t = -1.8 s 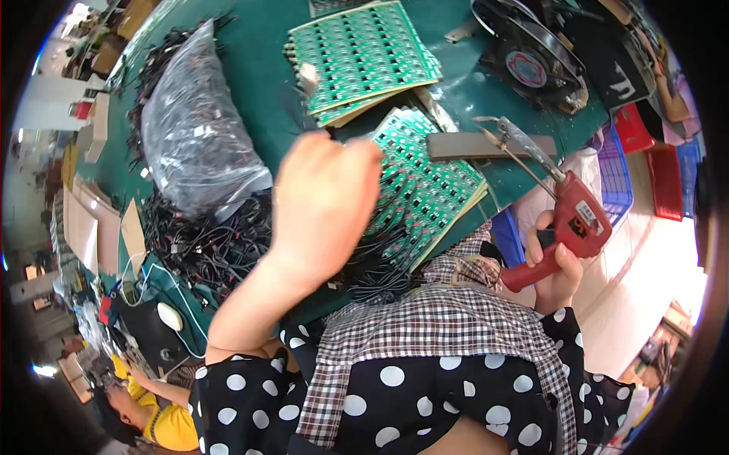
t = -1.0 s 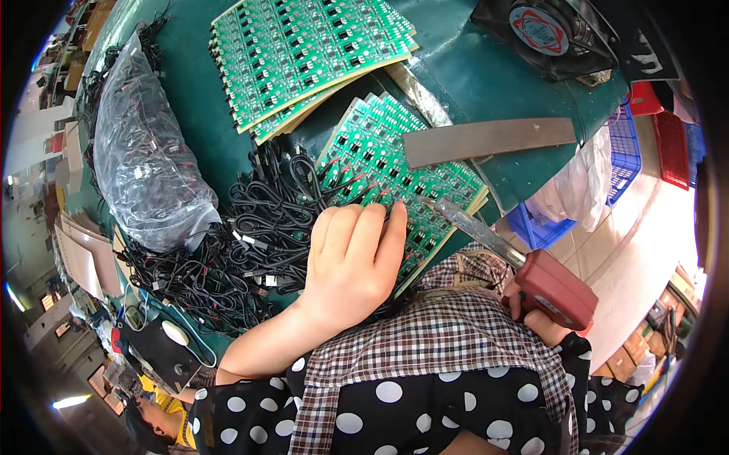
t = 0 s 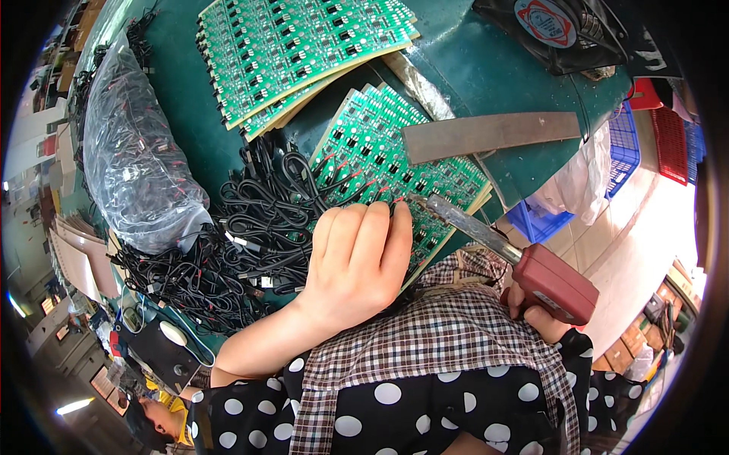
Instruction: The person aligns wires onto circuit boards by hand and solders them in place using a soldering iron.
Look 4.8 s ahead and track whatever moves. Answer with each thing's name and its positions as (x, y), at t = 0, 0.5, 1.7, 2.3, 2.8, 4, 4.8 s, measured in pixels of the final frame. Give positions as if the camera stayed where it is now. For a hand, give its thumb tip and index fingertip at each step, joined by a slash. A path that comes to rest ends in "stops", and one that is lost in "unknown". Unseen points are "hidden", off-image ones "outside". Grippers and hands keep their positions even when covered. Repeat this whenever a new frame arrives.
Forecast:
red soldering gun: (549, 282) (553, 275) (552, 278) (544, 276) (541, 279) (562, 256) (557, 276)
bundled black USB cable: hidden hidden hidden hidden hidden (208, 263) (322, 225)
left hand: (388, 237)/(395, 210) (384, 246)/(396, 208) (376, 220)/(386, 206) (389, 240)/(404, 205) (389, 240)/(402, 206) (191, 241)/(201, 249) (382, 234)/(398, 213)
right hand: (520, 320)/(518, 252) (514, 320)/(521, 263) (520, 318)/(522, 254) (514, 314)/(514, 252) (514, 317)/(520, 250) (546, 291)/(533, 250) (535, 316)/(526, 254)

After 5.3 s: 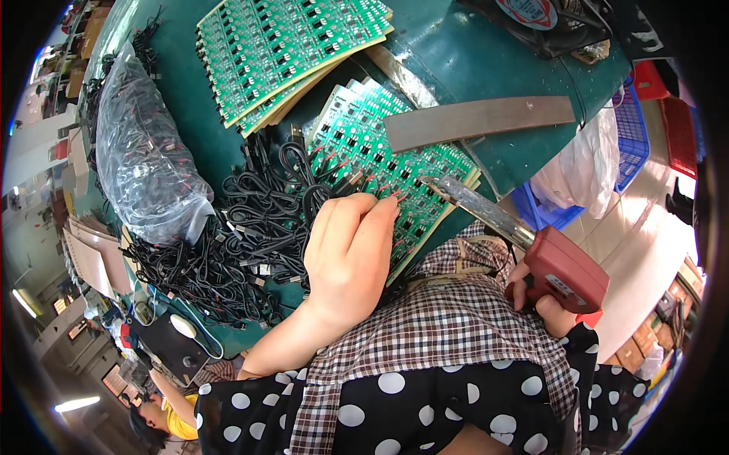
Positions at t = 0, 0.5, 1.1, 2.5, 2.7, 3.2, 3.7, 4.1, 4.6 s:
red soldering gun: (562, 266) (556, 269) (550, 273) (550, 278) (562, 277) (581, 252) (575, 259) (573, 271) (561, 272)
bundled black USB cable: (319, 196) (329, 199) (327, 200) (334, 196) stops
left hand: (389, 214)/(390, 199) (386, 225)/(400, 203) (386, 224)/(397, 201) (398, 231)/(407, 203) (393, 223)/(409, 202) (285, 239)/(283, 230) (163, 230)/(161, 228) (397, 232)/(404, 204) (398, 229)/(407, 203)
right hand: (534, 311)/(529, 244) (527, 310)/(526, 241) (517, 313)/(516, 249) (519, 313)/(525, 250) (525, 314)/(526, 254) (565, 290)/(553, 243) (556, 297)/(541, 250) (553, 307)/(542, 251) (535, 315)/(534, 251)

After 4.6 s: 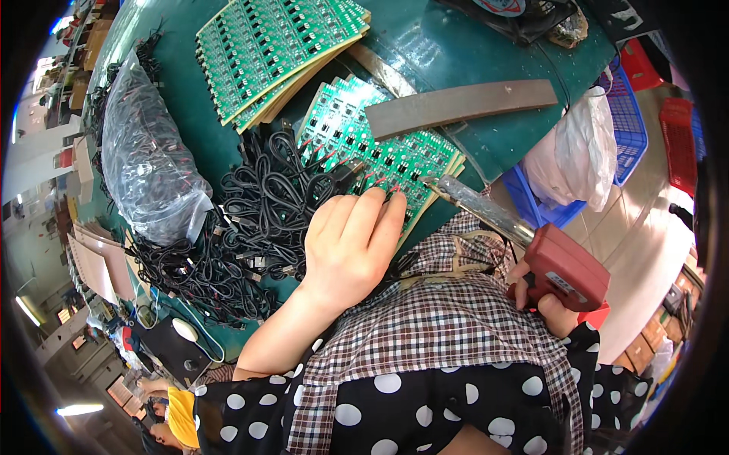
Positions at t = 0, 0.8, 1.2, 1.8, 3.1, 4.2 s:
red soldering gun: (560, 263) (563, 263) (569, 269) (557, 271) (560, 270) (548, 274)
bundled black USB cable: (298, 245) (292, 247) (261, 259) (302, 247) stops
left hand: (388, 225)/(394, 197) (384, 220)/(395, 199) (372, 210)/(374, 193) (387, 221)/(397, 201) (387, 221)/(393, 197) (393, 206)/(393, 203)
right hand: (535, 310)/(530, 243) (536, 312)/(529, 250) (543, 315)/(539, 250) (529, 313)/(528, 241) (529, 310)/(531, 241) (521, 317)/(520, 251)

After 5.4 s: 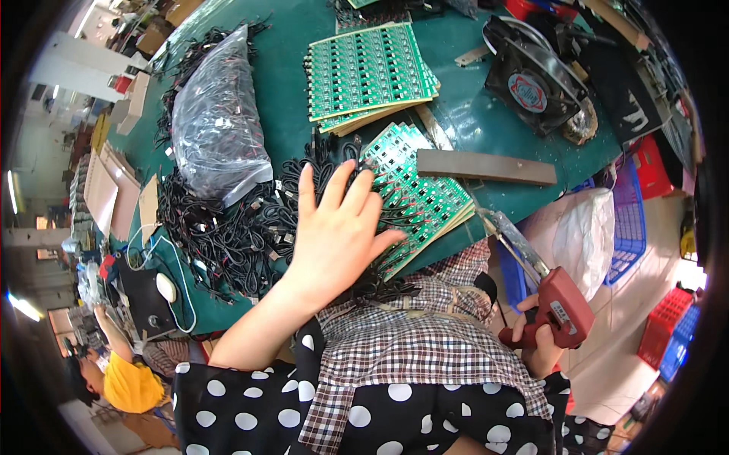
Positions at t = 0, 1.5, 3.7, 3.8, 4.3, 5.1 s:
red soldering gun: (562, 305) (592, 311) (622, 263) (613, 270) (553, 312) (523, 323)
bundled black USB cable: hidden hidden (214, 224) (306, 232) (315, 238) (309, 236)
left hand: (391, 233)/(371, 209) (325, 299)/(355, 295) (224, 215)/(228, 210) (332, 212)/(331, 204) (409, 238)/(412, 231) (403, 234)/(406, 229)
right hand: (544, 329)/(540, 287) (562, 315)/(596, 278) (609, 267)/(612, 242) (594, 280)/(601, 252) (530, 332)/(518, 306) (489, 345)/(496, 307)

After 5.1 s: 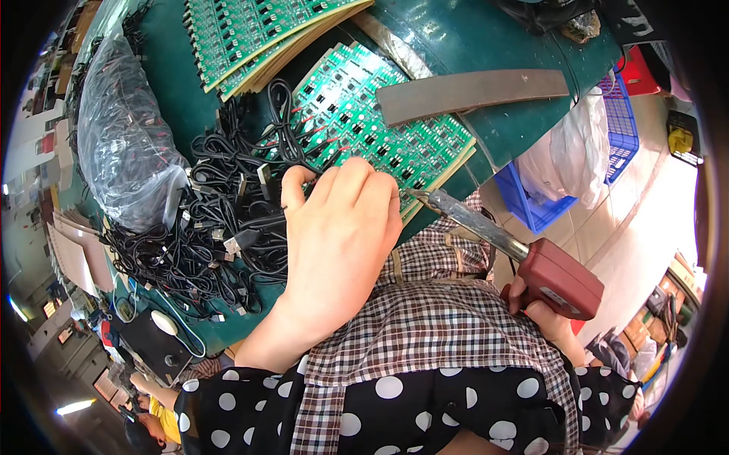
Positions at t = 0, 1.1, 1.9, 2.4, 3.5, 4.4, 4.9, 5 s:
red soldering gun: (556, 275) (561, 266) (553, 269) (556, 275) (582, 241) (591, 228) (566, 186) (540, 181)
bundled black USB cable: (267, 237) (266, 235) (272, 237) (277, 235) (303, 225) hidden hidden hidden
bundled black USB cable: hidden hidden hidden hidden hidden (201, 195) (342, 198) (364, 202)
left hand: (382, 203)/(384, 198) (380, 201)/(384, 194) (391, 206)/(387, 211) (396, 202)/(391, 205) (168, 281)/(164, 275) (282, 225)/(290, 201) (372, 194)/(380, 147) (398, 202)/(406, 164)
right hand: (522, 312)/(518, 255) (540, 306)/(523, 253) (519, 307)/(518, 249) (525, 312)/(521, 253) (569, 276)/(552, 225) (569, 268)/(561, 201) (459, 257)/(489, 177) (429, 233)/(484, 120)

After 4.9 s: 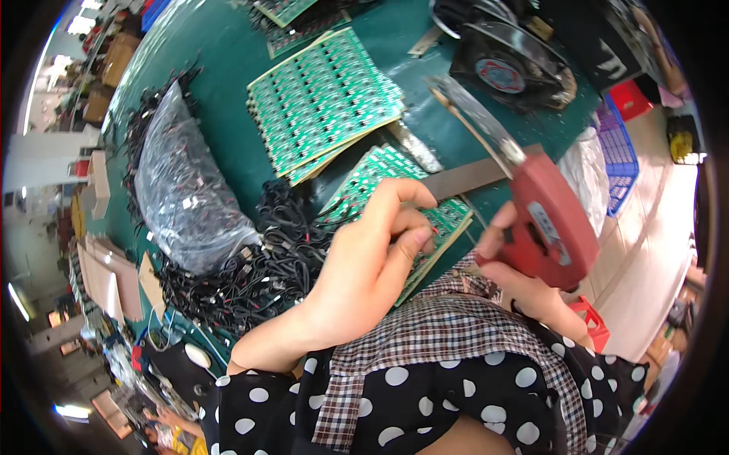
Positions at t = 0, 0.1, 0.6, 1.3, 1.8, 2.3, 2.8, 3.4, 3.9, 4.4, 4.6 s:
red soldering gun: (548, 216) (529, 216) (527, 223) (536, 211) (541, 193) (538, 186) (547, 211) (566, 238) (591, 222) (555, 213) (536, 225)
bundled black USB cable: (399, 235) (412, 238) (431, 253) (431, 249) hidden hidden hidden hidden (273, 289) (301, 149) (292, 154)
left hand: (418, 233)/(422, 202) (434, 238)/(439, 212) (447, 254)/(446, 245) (455, 246)/(451, 241) (469, 244)/(460, 246) (472, 261)/(479, 246) (482, 283)/(480, 270) (488, 275)/(475, 268) (275, 260)/(264, 259) (350, 200)/(365, 180) (350, 210)/(365, 180)
right hand: (476, 276)/(493, 217) (454, 260)/(488, 178) (465, 248)/(494, 178) (473, 247)/(493, 188) (487, 228)/(518, 181) (492, 233)/(527, 164) (495, 252)/(550, 173) (507, 260)/(546, 184) (524, 245)/(552, 199) (537, 254)/(521, 205) (514, 274)/(500, 223)

